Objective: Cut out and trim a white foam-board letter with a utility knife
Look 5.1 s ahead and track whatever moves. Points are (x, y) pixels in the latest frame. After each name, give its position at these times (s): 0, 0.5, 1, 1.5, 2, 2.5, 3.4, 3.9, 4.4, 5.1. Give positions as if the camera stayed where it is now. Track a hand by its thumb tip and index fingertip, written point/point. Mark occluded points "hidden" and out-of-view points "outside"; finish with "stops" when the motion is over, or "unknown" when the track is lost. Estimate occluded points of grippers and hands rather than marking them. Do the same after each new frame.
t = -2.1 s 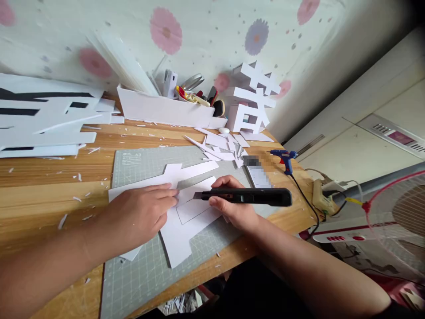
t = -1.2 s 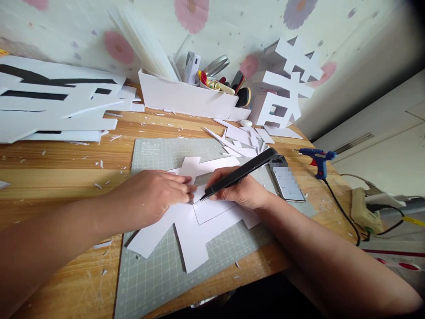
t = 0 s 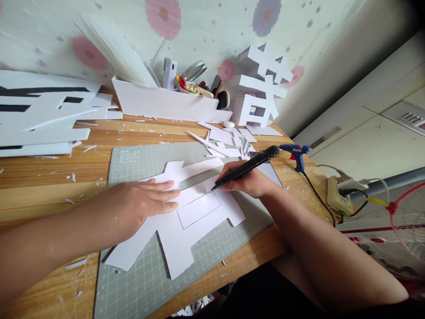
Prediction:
black utility knife: (244, 168) (248, 165) (281, 186) (266, 207) (262, 209) (263, 211) (276, 219) (250, 218) (236, 243) (242, 254)
left hand: (151, 203)/(179, 208) (156, 207)/(182, 208) (172, 237)/(183, 208) (177, 222)/(188, 216) (173, 233)/(190, 221) (161, 253)/(189, 220) (165, 240)/(189, 218) (162, 228)/(168, 221) unknown
right hand: (218, 192)/(220, 184) (221, 189)/(225, 183) (240, 184)/(245, 178) (226, 195)/(227, 190) (223, 196)/(223, 191) (226, 197)/(226, 196) (232, 208)/(233, 207) (200, 215)/(206, 204) (183, 227)/(190, 213) (190, 231)/(192, 227)

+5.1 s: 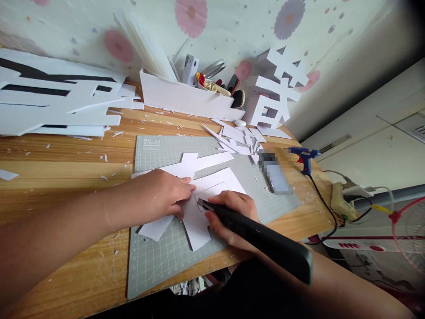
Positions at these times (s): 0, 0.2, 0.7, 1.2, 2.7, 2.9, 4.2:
black utility knife: (254, 234) (257, 237) (255, 227) (251, 225) (262, 228) (270, 218) (248, 192)
left hand: (178, 209)/(183, 207) (180, 210)/(185, 205) (181, 211)/(181, 207) (182, 211)/(180, 209) (182, 210)/(184, 205) (181, 211)/(184, 204) (176, 212)/(197, 213)
right hand: (208, 212)/(209, 209) (209, 214)/(211, 212) (208, 208)/(210, 202) (203, 208)/(208, 199) (211, 217)/(214, 214) (216, 213)/(218, 206) (222, 211)/(219, 203)

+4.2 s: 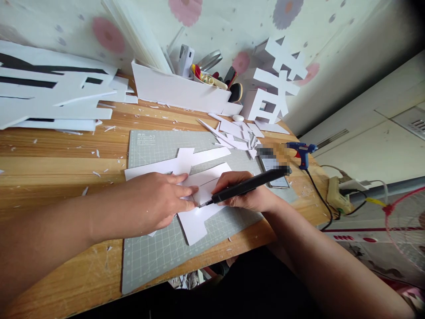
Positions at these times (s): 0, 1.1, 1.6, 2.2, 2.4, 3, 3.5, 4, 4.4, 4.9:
black utility knife: (244, 187) (267, 168) (269, 167) (289, 167) (284, 167) (268, 186) (269, 186) (266, 186) (272, 187) (303, 189)
left hand: (172, 208)/(193, 209) (169, 204)/(192, 207) (167, 205)/(193, 208) (170, 207)/(198, 206) (179, 211)/(198, 203) (186, 216)/(204, 205) (185, 226)/(203, 204) (178, 231)/(201, 204) (177, 227)/(200, 204) (185, 226)/(200, 205)
right hand: (218, 206)/(215, 198) (244, 188)/(239, 181) (244, 186)/(241, 182) (247, 178)/(244, 171) (245, 169)/(242, 161) (230, 177)/(232, 172) (231, 178)/(233, 172) (230, 179)/(230, 175) (237, 185)/(236, 183) (248, 175)/(249, 172)

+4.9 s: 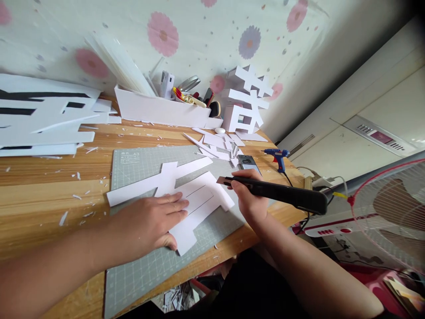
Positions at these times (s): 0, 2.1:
black utility knife: (272, 192) (260, 203)
right hand: (228, 185)/(228, 181) (221, 188)/(218, 181)

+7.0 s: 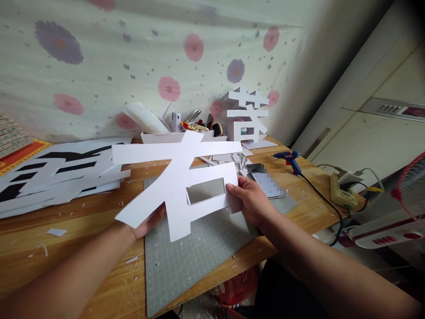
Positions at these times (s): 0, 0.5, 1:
flat white foam-board letter: (181, 182) (187, 172) (190, 163)
right hand: (224, 185)/(226, 183) (230, 183)/(232, 181) (237, 177)/(238, 177)

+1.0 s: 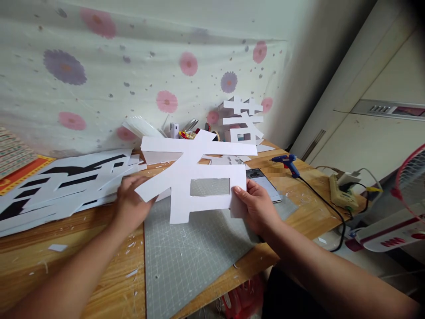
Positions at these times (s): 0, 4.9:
flat white foam-board letter: (187, 173) (226, 208)
right hand: (233, 184)/(235, 183) (205, 261)/(203, 260)

